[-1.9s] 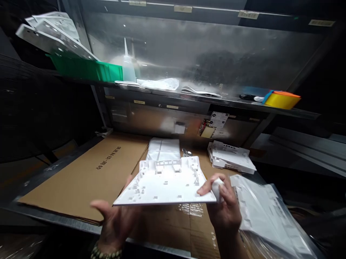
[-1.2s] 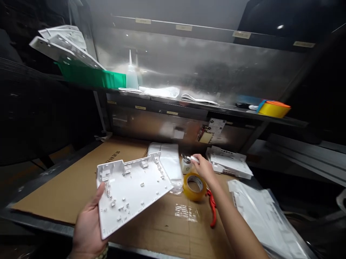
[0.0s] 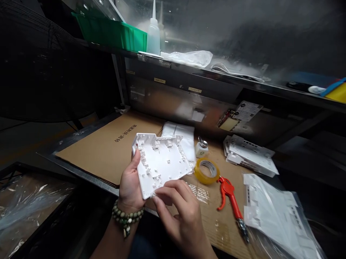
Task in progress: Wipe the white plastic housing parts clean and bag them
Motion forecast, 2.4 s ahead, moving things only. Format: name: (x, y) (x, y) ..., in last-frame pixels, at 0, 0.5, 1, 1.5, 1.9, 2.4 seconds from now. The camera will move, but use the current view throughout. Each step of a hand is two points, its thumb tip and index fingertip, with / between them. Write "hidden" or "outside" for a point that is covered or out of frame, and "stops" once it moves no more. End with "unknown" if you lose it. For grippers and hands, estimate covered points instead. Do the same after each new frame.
white plastic housing: (161, 163) (151, 165) (152, 175) (160, 179) (167, 182) (177, 182)
small white wiping cloth: (155, 196) (212, 177) (208, 176) (207, 165) (205, 159) (185, 164)
left hand: (139, 150)/(159, 139) (124, 154)/(136, 145) (123, 157)/(138, 147) unknown
right hand: (156, 200)/(154, 196) (214, 179)/(211, 175) (209, 177)/(206, 174) (213, 162)/(210, 159) (210, 165)/(210, 161) (195, 167)/(194, 162)

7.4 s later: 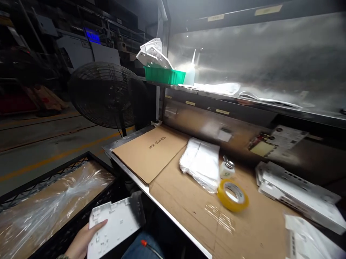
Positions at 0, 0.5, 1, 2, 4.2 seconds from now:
white plastic housing: (115, 224) (152, 221) (202, 216) outside (254, 218)
red air blow gun: hidden (246, 255) (285, 236) stops

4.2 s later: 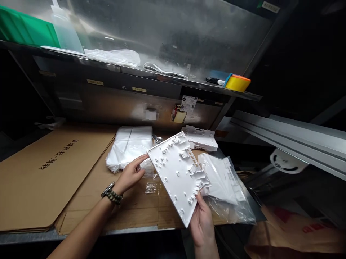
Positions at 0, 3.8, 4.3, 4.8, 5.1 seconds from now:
white plastic housing: (177, 175) (219, 172) stops
white plastic housing: hidden (128, 182) (119, 198) (125, 197) (126, 196)
right hand: (199, 189)/(192, 182) (196, 194)/(189, 181) (178, 198)/(173, 187) stops

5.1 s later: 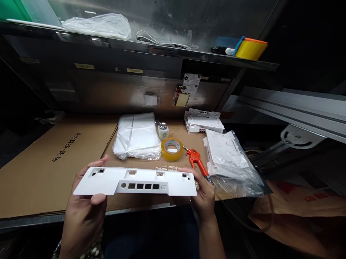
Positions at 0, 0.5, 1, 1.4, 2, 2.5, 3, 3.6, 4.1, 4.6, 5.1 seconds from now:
white plastic housing: (136, 181) (147, 180) (155, 185) (142, 172) (137, 177) (136, 177) (137, 175) (100, 173) (115, 164) (115, 166) (117, 168)
small white wiping cloth: (172, 150) (172, 150) (172, 150) (172, 150) (172, 150) (172, 150) (172, 150) (171, 145) (163, 124) (163, 125) (131, 163)
left hand: (108, 188)/(101, 164) (114, 206)/(103, 166) (96, 167)/(112, 159) (87, 170)/(120, 161) (70, 183)/(105, 162) (119, 180)/(116, 176) (117, 187)/(120, 181) (95, 183)/(92, 177) (114, 181)/(115, 168) (114, 181)/(113, 169) (113, 184)/(116, 173)

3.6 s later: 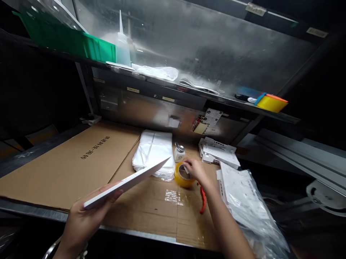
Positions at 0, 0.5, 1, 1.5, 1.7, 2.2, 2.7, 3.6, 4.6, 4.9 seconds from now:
white plastic housing: (129, 183) (139, 177) (138, 178) (142, 182) (142, 185) (147, 190) (149, 191) (146, 189) (150, 187) (150, 186)
small white wiping cloth: (187, 169) (182, 147) (182, 148) (160, 181) (168, 181) (166, 193) (188, 173) (174, 184) (159, 200) (149, 211)
left hand: (124, 192)/(121, 185) (135, 194)/(138, 181) (134, 194)/(137, 181) (134, 197)/(142, 187) (134, 200)/(144, 192) (137, 206)/(148, 198) (142, 206)/(149, 200) (143, 199)/(149, 192) (143, 203)/(152, 196) (144, 203)/(152, 196)
right hand: (184, 163)/(184, 165) (183, 146)/(182, 146) (184, 147)/(181, 148) (159, 180)/(157, 177) (164, 180)/(162, 179) (168, 188)/(166, 185) (187, 174)/(184, 173) (172, 189)/(169, 181) (159, 198)/(156, 195) (154, 204)/(150, 201)

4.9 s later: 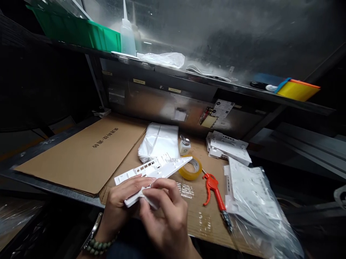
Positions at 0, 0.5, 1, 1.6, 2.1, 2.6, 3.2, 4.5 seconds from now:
white plastic housing: (151, 175) (150, 179) (157, 171) (149, 165) (142, 168) (135, 171) (129, 190) (154, 170)
small white wiping cloth: (148, 197) (183, 171) (180, 192) (138, 202) (131, 203) (188, 182) (192, 164) (166, 170)
left hand: (145, 190)/(153, 184) (143, 189)/(147, 183) (133, 158)/(147, 156) (133, 158)/(130, 148) unknown
right hand: (154, 192)/(150, 187) (186, 172)/(184, 169) (179, 196)/(176, 188) (136, 202)/(132, 200) (137, 201)/(133, 197) (189, 181)/(186, 177) (193, 168)/(189, 163) (176, 170)/(173, 164)

